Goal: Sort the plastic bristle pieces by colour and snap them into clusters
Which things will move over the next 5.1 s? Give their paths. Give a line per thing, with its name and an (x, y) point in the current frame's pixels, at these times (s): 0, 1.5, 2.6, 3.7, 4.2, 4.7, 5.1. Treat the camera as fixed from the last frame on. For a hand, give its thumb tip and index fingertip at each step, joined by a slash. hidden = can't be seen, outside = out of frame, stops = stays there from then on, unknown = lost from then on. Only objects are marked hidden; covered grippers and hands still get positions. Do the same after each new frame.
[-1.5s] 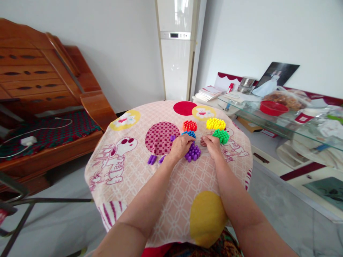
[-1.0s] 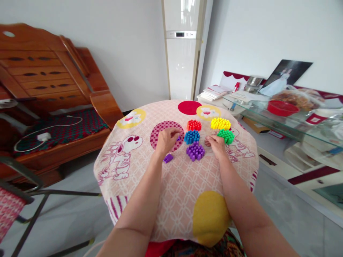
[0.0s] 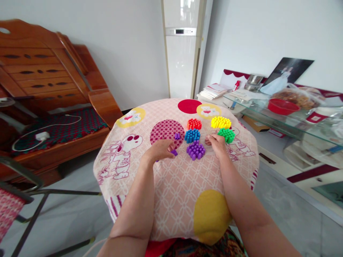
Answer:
purple bristle piece: (174, 152) (187, 154) (187, 154) (187, 154) (187, 154) hidden hidden
purple bristle piece: (156, 158) (156, 158) (184, 144) hidden hidden hidden hidden

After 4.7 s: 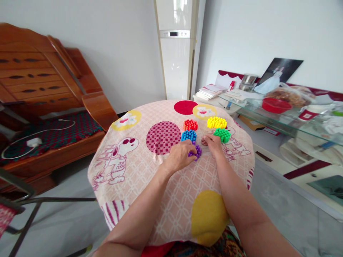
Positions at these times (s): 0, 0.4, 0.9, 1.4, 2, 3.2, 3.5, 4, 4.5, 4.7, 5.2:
bunch of purple bristle pieces: (196, 151) (196, 151) (195, 152) (191, 152) (191, 152) (161, 151) stops
bunch of red bristle pieces: (190, 125) (190, 125) (190, 125) (190, 125) (190, 125) (190, 125) (185, 129) (181, 154) stops
bunch of yellow bristle pieces: (217, 123) (217, 123) (217, 123) (217, 123) (217, 123) (217, 123) (217, 123) (212, 123) (202, 129) (185, 142) (183, 146)
left hand: (195, 156)/(196, 156) (194, 159)/(194, 157) (192, 159)/(192, 153) (188, 162)/(185, 147) (188, 158)/(185, 145) (156, 133)/(154, 128) stops
right hand: (204, 137)/(202, 140) (200, 139)/(199, 143) (200, 139)/(199, 143) (199, 139)/(198, 143) (199, 140)/(199, 145) (188, 120)/(188, 117) (183, 124)/(183, 125) (210, 112)/(209, 112) (198, 123)/(198, 123) (181, 134)/(176, 131) (203, 132)/(202, 131)

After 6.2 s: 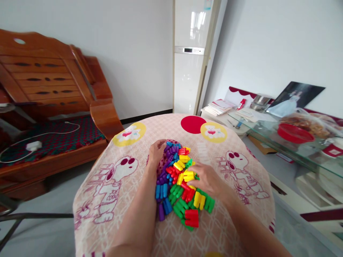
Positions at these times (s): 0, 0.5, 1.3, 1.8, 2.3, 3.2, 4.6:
yellow bristle piece: (189, 176) (212, 148) (224, 147) stops
left hand: (165, 144)/(167, 140) (164, 146)/(166, 143) (164, 146)/(166, 143) (170, 145)/(171, 143) (186, 158)/(187, 156) (175, 146)/(177, 143) (174, 150)/(179, 149)
right hand: (190, 180)/(187, 173) (213, 151)/(208, 147) (225, 147)/(224, 148) (227, 146)/(227, 143) (206, 148)/(203, 147) (235, 146)/(234, 146) (175, 167)/(175, 166)

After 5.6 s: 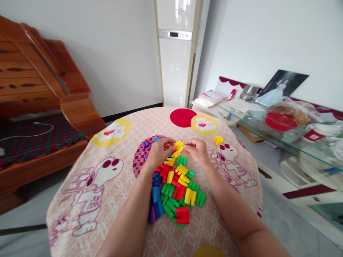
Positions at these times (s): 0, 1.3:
left hand: (174, 148)/(175, 144) (159, 142)/(161, 139)
right hand: (185, 146)/(184, 145) (215, 137)/(212, 137)

